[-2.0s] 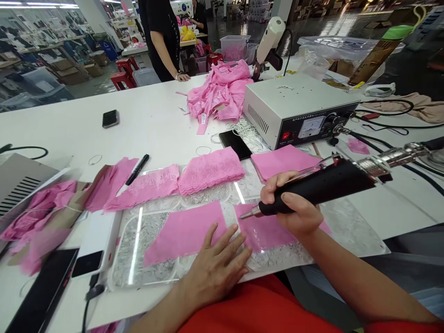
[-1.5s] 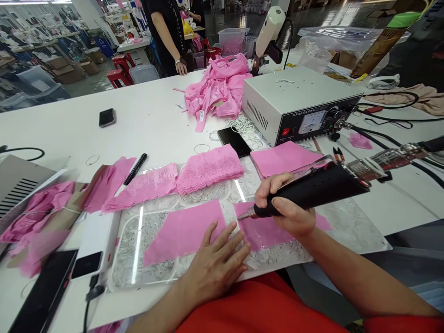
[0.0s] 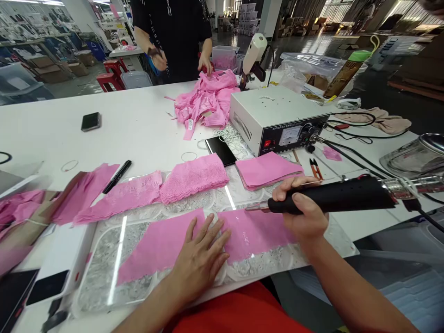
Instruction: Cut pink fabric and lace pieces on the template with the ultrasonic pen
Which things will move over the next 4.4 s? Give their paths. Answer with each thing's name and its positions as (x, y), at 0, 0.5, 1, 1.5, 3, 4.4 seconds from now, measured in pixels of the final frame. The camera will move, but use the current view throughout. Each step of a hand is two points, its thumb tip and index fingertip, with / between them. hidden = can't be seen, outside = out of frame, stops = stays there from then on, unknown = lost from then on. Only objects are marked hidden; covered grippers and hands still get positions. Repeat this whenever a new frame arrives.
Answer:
black ultrasonic pen: (336, 197) (324, 198) (359, 195) (349, 197) (394, 213) (412, 226)
right hand: (294, 194)/(297, 189) (281, 195)/(286, 190) (315, 187)/(319, 183) (307, 191)/(311, 187) (346, 198)/(352, 194) (376, 211)/(379, 207)

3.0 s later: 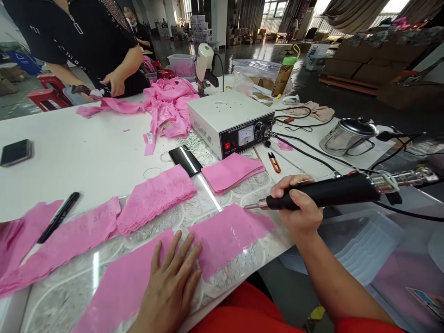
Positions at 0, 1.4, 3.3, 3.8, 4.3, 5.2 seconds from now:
black ultrasonic pen: (332, 191) (349, 200) (303, 205) stops
pink lace and fabric panel: (225, 237) (225, 236) (217, 230) (152, 285) (150, 288) (144, 284)
left hand: (190, 265)/(201, 243) (190, 266)/(201, 241) (262, 225)/(260, 222) (86, 310)/(93, 313) outside outside
right hand: (290, 191)/(294, 186) (312, 198)/(314, 193) unknown

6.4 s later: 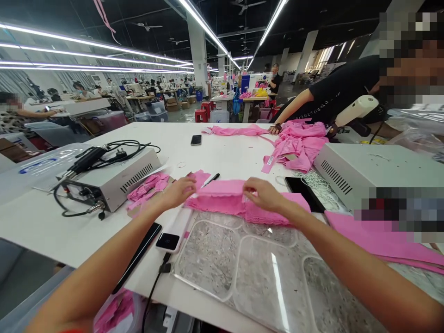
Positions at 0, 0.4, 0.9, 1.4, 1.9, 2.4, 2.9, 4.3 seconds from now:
pink lace piece: hidden hidden (269, 207) (263, 217) (244, 260) (244, 257) stops
left hand: (196, 190)/(195, 194) (237, 213)/(239, 213) (252, 203)/(251, 208) (234, 219)/(235, 224) (230, 232)/(230, 233) (246, 212)/(247, 218) (259, 214)/(256, 212) (257, 206)/(258, 207)
right hand: (246, 193)/(245, 196) (284, 210)/(280, 211) (285, 214)/(282, 213) (301, 235)/(283, 226) (271, 228)/(265, 223) (265, 214)/(262, 217) (266, 213)/(265, 217) (270, 209)/(272, 213)

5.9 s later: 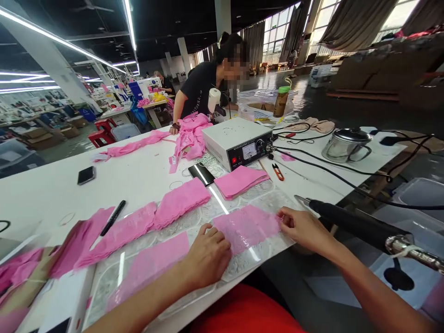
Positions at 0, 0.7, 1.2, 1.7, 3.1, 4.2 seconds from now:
plain pink fabric piece: hidden hidden hidden (241, 179) (248, 229) (255, 225)
plain pink fabric piece: hidden hidden hidden (241, 179) (248, 229) (255, 225)
left hand: (227, 250)/(226, 254) (231, 190)/(228, 185) (230, 186)/(228, 182) unknown
right hand: (281, 222)/(277, 221) (248, 184)/(245, 185) (243, 187)/(238, 187) (241, 186)/(238, 187) (278, 238)/(270, 237) (280, 217)/(277, 217)

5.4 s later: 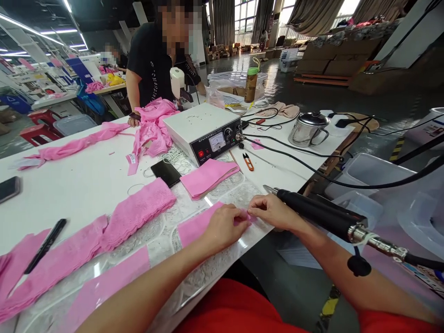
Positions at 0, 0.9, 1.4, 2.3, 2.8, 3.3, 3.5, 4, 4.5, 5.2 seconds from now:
plain pink fabric piece: (203, 226) (201, 225) (200, 225) (223, 231) (219, 227) stops
plain pink fabric piece: (203, 226) (201, 225) (200, 225) (205, 236) (137, 278) (129, 291) (121, 297) (115, 307) (117, 306) (129, 295)
left hand: (245, 222)/(247, 224) (241, 220)/(239, 229) (240, 219)/(237, 228) (202, 217)/(204, 224) (83, 288)/(87, 297) outside outside outside outside outside/(94, 315)
right hand: (246, 211)/(255, 218) (245, 213)/(249, 221) (247, 216)/(247, 222) (245, 222)/(243, 224) (179, 256)/(178, 251) (167, 246)/(168, 248) (161, 266)/(161, 266) (155, 290)/(159, 298) (158, 290)/(160, 296) (158, 290)/(150, 295)

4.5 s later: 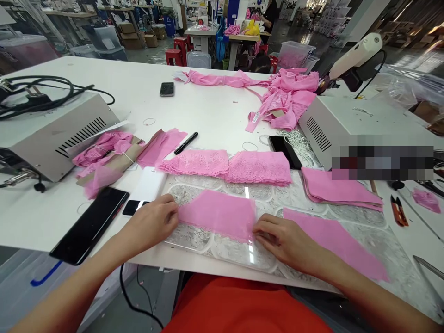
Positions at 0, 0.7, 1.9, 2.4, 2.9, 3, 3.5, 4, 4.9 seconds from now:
black ultrasonic pen: (432, 268) (432, 268) (432, 268) (432, 268) (432, 268) outside outside hidden hidden
plain pink fabric piece: (219, 215) (226, 214) (215, 193) stops
left hand: (174, 213)/(170, 224) (199, 222)/(209, 207) outside/(372, 323) (393, 269)/(380, 271) (337, 250)/(363, 254) (336, 250)/(362, 254) (335, 253)/(363, 258) (339, 255)/(367, 262) (340, 255)/(366, 262)
right hand: (259, 234)/(255, 239) (258, 234)/(246, 230) unknown

